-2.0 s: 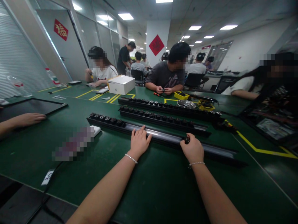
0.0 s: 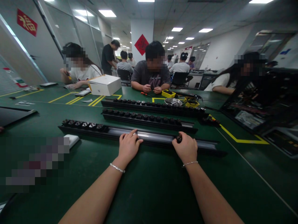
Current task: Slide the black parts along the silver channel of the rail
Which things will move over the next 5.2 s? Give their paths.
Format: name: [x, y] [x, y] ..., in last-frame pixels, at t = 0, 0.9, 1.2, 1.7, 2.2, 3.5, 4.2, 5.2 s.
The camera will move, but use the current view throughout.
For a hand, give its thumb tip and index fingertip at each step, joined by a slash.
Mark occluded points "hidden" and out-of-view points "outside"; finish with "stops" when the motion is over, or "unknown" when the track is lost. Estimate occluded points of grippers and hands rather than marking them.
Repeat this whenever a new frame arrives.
black plastic socket module: [179, 138] [181, 138] [183, 138] [185, 138] [187, 138] [192, 139] [195, 139] [202, 139]
right hand: [176, 139]/[178, 133] [179, 138]/[180, 133] [181, 139]/[181, 133] [182, 139]/[183, 133] [184, 140]/[186, 134] [188, 140]/[190, 134] [192, 140]/[193, 135] [198, 141]/[199, 136]

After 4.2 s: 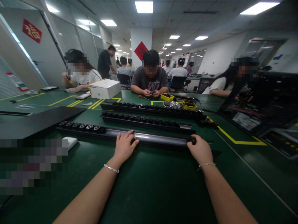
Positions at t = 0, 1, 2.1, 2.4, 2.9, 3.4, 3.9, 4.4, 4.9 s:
black plastic socket module: [193, 141] [200, 141] [206, 142] [208, 142] [212, 143] [215, 143] [220, 144] [223, 144] [227, 144]
right hand: [190, 141]/[191, 136] [197, 142]/[197, 137] [200, 142]/[205, 138] [201, 142]/[207, 138] [205, 143]/[211, 138] [208, 143]/[212, 139] [211, 144]/[214, 141] [214, 144]/[216, 141] [219, 143]/[222, 142]

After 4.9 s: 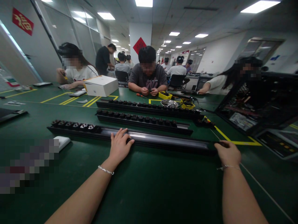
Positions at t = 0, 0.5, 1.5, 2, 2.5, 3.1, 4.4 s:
black plastic socket module: [224, 145] [206, 133] [201, 130] stops
left hand: [132, 140]/[131, 140] [131, 140]/[130, 141] [125, 136]/[124, 131] [106, 131]/[97, 125] [105, 131]/[96, 124] [104, 131]/[95, 124] [103, 131]/[98, 125]
right hand: [216, 143]/[219, 142] [205, 135]/[208, 133] [215, 132]/[212, 130] [196, 139]/[196, 134] [189, 140]/[186, 135] [187, 140]/[186, 135] [186, 141]/[185, 136]

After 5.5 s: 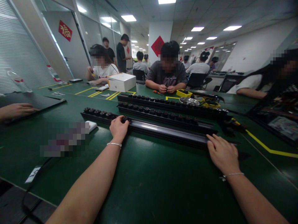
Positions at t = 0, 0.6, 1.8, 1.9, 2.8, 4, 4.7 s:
black plastic socket module: [125, 119] [126, 120] [129, 120] [128, 120] [131, 120] [133, 121] [135, 122]
left hand: [126, 121]/[123, 116] [128, 121]/[125, 117] [130, 121]/[129, 118] [131, 121]/[129, 118] [133, 122]/[131, 119] [135, 122]/[134, 119] [136, 122]/[134, 119]

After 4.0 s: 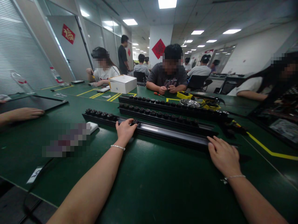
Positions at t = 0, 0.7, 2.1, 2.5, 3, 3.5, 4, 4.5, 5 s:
black plastic socket module: [134, 123] [136, 123] [138, 123] [139, 124] [139, 123] [140, 123] [141, 123] [142, 124] [144, 124]
left hand: [136, 124]/[134, 120] [137, 124]/[135, 120] [139, 124]/[137, 121] [140, 124]/[138, 121] [140, 124]/[138, 121] [141, 124]/[139, 121] [142, 125]/[140, 121] stops

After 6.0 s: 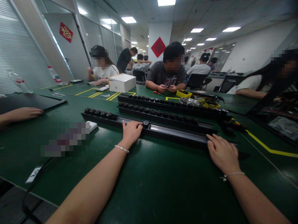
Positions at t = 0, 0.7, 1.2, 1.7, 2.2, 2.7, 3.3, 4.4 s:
black plastic socket module: [146, 124] [147, 125] [147, 124] [149, 126] [151, 126] [152, 127] [154, 127] [156, 128]
long black rail with silver channel: [155, 131] [155, 131] [155, 131] [155, 131] [156, 132] [157, 132] [159, 132] [161, 133]
left hand: [140, 125]/[143, 126] [141, 126]/[143, 126] [142, 126]/[144, 126] [142, 126]/[145, 126] [143, 127]/[146, 126] [144, 127]/[147, 127] [145, 128]/[149, 127] [149, 130]/[153, 128]
right hand: [209, 140]/[207, 136] [209, 141]/[207, 136] [202, 143]/[202, 145] [205, 142]/[207, 150] [206, 141]/[208, 150] [208, 140]/[209, 150] [210, 140]/[211, 151] [211, 141]/[212, 152]

